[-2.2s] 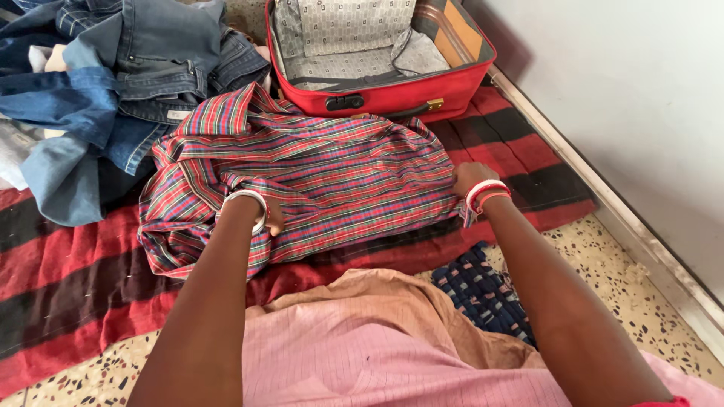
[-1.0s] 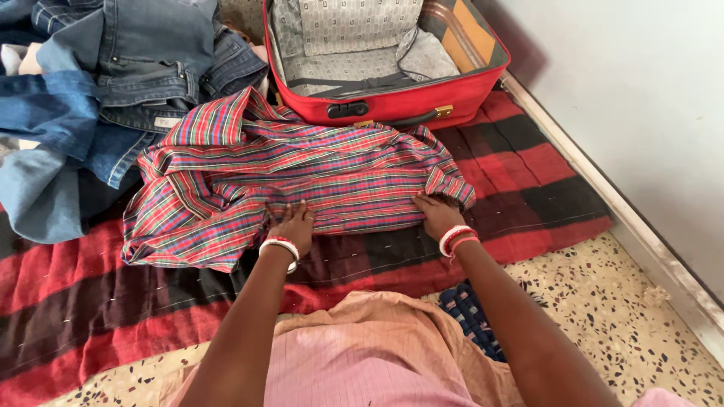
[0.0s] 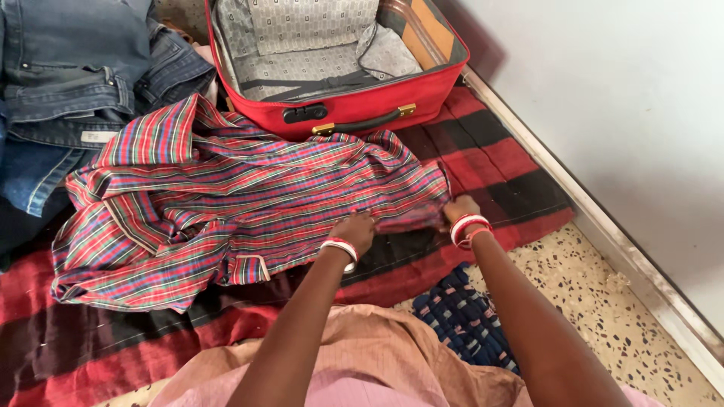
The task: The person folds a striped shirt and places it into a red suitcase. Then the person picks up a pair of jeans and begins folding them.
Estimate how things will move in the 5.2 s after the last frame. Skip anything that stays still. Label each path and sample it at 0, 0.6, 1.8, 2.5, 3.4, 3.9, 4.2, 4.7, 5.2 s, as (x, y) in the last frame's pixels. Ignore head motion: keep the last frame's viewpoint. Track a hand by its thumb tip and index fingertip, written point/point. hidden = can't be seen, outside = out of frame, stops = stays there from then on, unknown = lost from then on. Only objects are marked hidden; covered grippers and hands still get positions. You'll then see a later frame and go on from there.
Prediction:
red striped plaid shirt: (255, 206) (260, 203) (268, 199) (257, 205) stops
left hand: (377, 228)/(375, 217) (386, 238)/(377, 234) (339, 213)/(330, 193) (386, 212)/(389, 202) (420, 174)/(413, 165) (418, 171)/(414, 164) (422, 176)/(418, 170) (420, 174)/(417, 170) (413, 166)/(408, 159)
right hand: (444, 203)/(449, 204) (457, 169)/(464, 174) (426, 181)/(421, 172) (455, 190)/(456, 198) (437, 168)/(444, 142) (445, 155)/(453, 143) (445, 154)/(447, 149) (469, 143)/(466, 141) (435, 167)/(438, 155)

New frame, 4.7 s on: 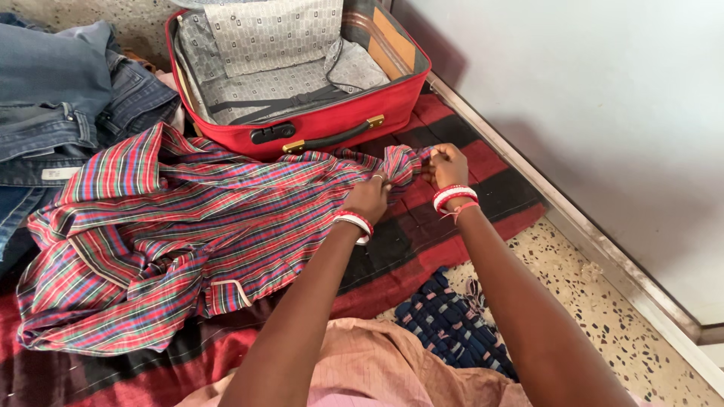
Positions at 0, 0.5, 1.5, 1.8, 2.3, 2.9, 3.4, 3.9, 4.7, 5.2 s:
red striped plaid shirt: (221, 232) (225, 235) (226, 224) (247, 232) (246, 234) (246, 231) (244, 227) (243, 227) (224, 233) (220, 233)
left hand: (388, 185)/(384, 181) (380, 177)/(375, 170) (336, 244)/(339, 211) (331, 281)/(328, 254) (270, 280)/(266, 261) (189, 270)/(187, 248) (161, 262)/(166, 257) (178, 251)/(174, 234) (132, 224)/(130, 218) (166, 226)/(121, 183)
right hand: (433, 150)/(430, 149) (402, 176)/(404, 164) (430, 179)/(427, 173) (428, 215)/(452, 194) (337, 248)/(329, 230) (233, 256)/(224, 246) (211, 256)/(216, 250) (176, 255)/(176, 238) (149, 250)/(140, 221) (191, 157)/(206, 152)

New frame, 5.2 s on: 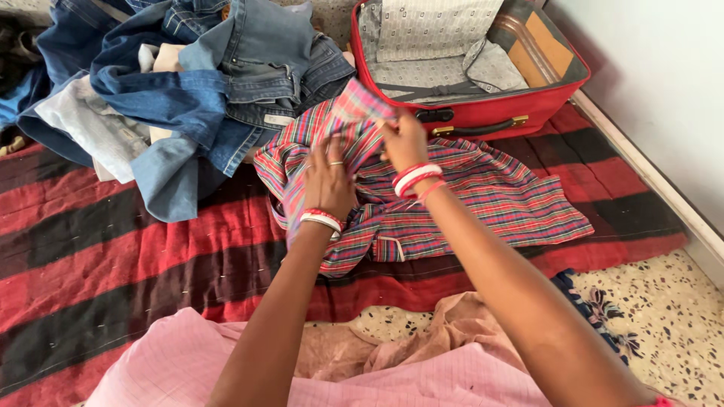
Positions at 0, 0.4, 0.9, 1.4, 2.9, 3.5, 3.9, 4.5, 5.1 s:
red striped plaid shirt: (390, 190) (392, 191) (401, 191) (402, 191) (399, 179) stops
left hand: (355, 176)/(336, 135) (330, 169)/(320, 176) (364, 143)/(329, 123) (369, 194)/(356, 183) (327, 190)/(323, 186) (340, 220)/(335, 188) (302, 181)/(293, 170) (304, 186)/(300, 186) (283, 174)/(278, 174)
right hand: (380, 124)/(388, 122) (387, 123)/(412, 87) (382, 158)/(383, 157) (417, 127)/(413, 111) (398, 192)/(412, 200) (406, 181)/(409, 192) (415, 178)/(426, 188) (416, 173)/(435, 189) (418, 202)/(409, 190)

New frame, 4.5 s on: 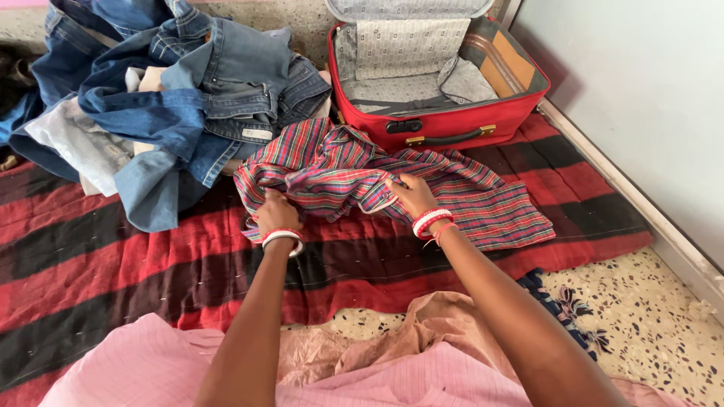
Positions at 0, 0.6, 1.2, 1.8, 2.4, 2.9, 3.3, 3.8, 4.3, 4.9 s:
red striped plaid shirt: (376, 187) (373, 190) (369, 208) (364, 204) (363, 202) (366, 198) (366, 201) (379, 210) stops
left hand: (282, 197)/(279, 197) (261, 185)/(256, 185) (278, 217)/(265, 202) (320, 232)/(309, 218) (350, 238)/(353, 227) (363, 213)/(352, 197) (355, 247)/(368, 221) (388, 271)/(398, 243) (358, 222)/(355, 218) (297, 223)/(288, 208)
right hand: (387, 181)/(406, 195) (390, 208)/(382, 197) (386, 234)/(374, 237) (405, 239)/(401, 215) (411, 214)/(406, 198) (423, 207)/(421, 190) (469, 251)/(443, 225) (496, 234)/(494, 233) (404, 217)/(396, 197) (366, 222)/(357, 207)

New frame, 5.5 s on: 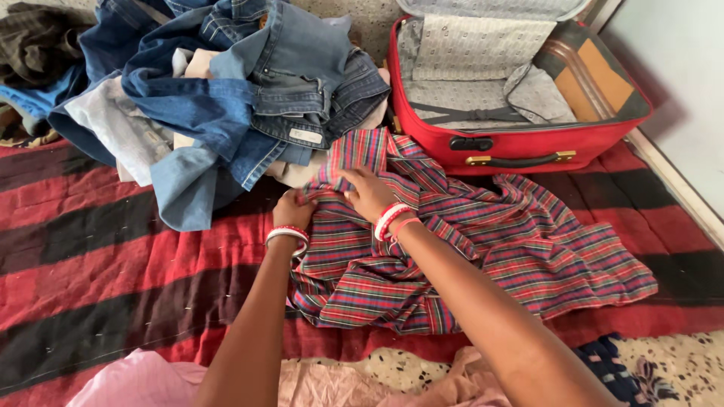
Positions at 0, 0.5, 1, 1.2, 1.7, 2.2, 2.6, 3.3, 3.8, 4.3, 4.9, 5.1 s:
red striped plaid shirt: (436, 240) (433, 242) (430, 236) (428, 240) (428, 240) (444, 252) (448, 253) (449, 254) (452, 255) (445, 251) stops
left hand: (317, 201)/(304, 189) (325, 249)/(310, 235) (287, 219)/(261, 210) (329, 214)/(318, 203) (380, 218)/(376, 219) (414, 212)/(404, 213) (404, 188)/(391, 214) (433, 213)/(409, 195) (444, 212)/(420, 171) (419, 208)/(400, 207) (429, 233)/(425, 216) (436, 228)/(431, 202)
right hand: (345, 191)/(333, 167) (376, 166)/(370, 146) (372, 179)/(370, 165) (402, 192)/(401, 182) (438, 226)/(440, 221) (486, 163)/(475, 161) (496, 209)/(486, 205) (525, 205)/(518, 200) (478, 238)/(479, 216) (474, 246)/(474, 210) (464, 256)/(477, 202) (444, 241)/(445, 213)

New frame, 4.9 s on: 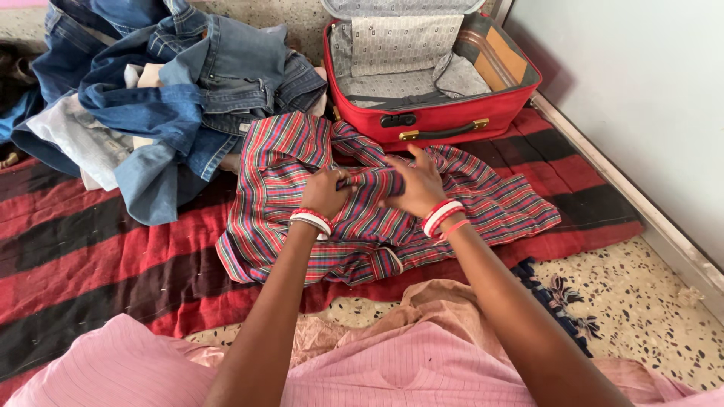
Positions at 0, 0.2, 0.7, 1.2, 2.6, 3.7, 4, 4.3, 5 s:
left hand: (354, 188)/(350, 175) (355, 181)/(349, 160) (336, 217)/(325, 225) (293, 224)/(278, 215) (316, 227)/(299, 197) (359, 265)/(358, 251) (373, 236)/(365, 231) (368, 212)/(365, 203) (367, 164)/(368, 151)
right hand: (384, 203)/(388, 157) (368, 194)/(367, 172) (350, 163)/(356, 144) (352, 164)/(361, 149) (402, 227)/(392, 213) (450, 245)/(441, 244) (441, 225)/(430, 222) (441, 191)/(432, 184) (430, 158)/(430, 141)

